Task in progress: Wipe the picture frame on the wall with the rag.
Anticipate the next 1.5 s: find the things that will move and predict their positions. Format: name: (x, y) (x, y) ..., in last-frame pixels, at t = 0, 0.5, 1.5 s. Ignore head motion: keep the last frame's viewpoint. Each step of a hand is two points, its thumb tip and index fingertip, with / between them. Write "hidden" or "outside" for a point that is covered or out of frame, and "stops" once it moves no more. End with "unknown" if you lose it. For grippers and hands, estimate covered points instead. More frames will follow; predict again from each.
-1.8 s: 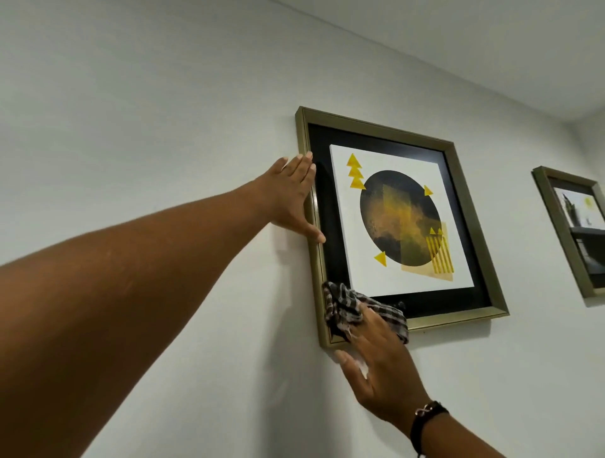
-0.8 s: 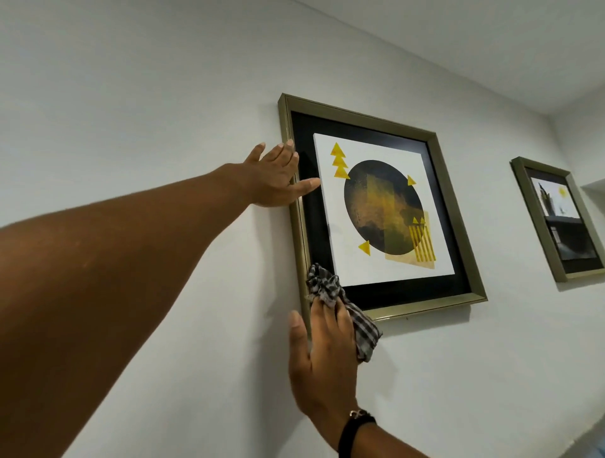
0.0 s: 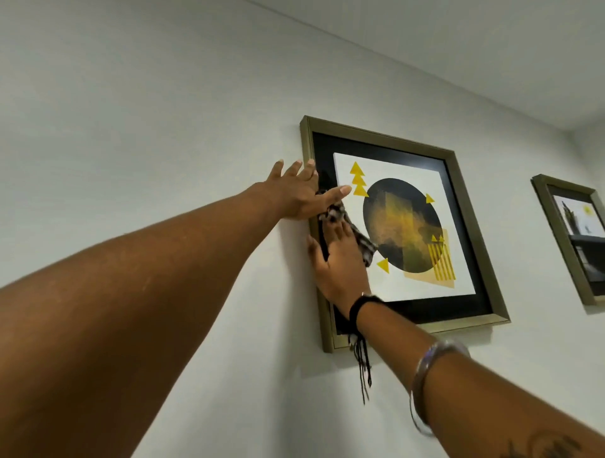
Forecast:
black and white checkered rag: (348, 229) (397, 323) outside
left hand: (344, 191)/(315, 170) (333, 230)/(314, 167) outside
right hand: (310, 237)/(326, 207) (388, 362)/(380, 330) outside

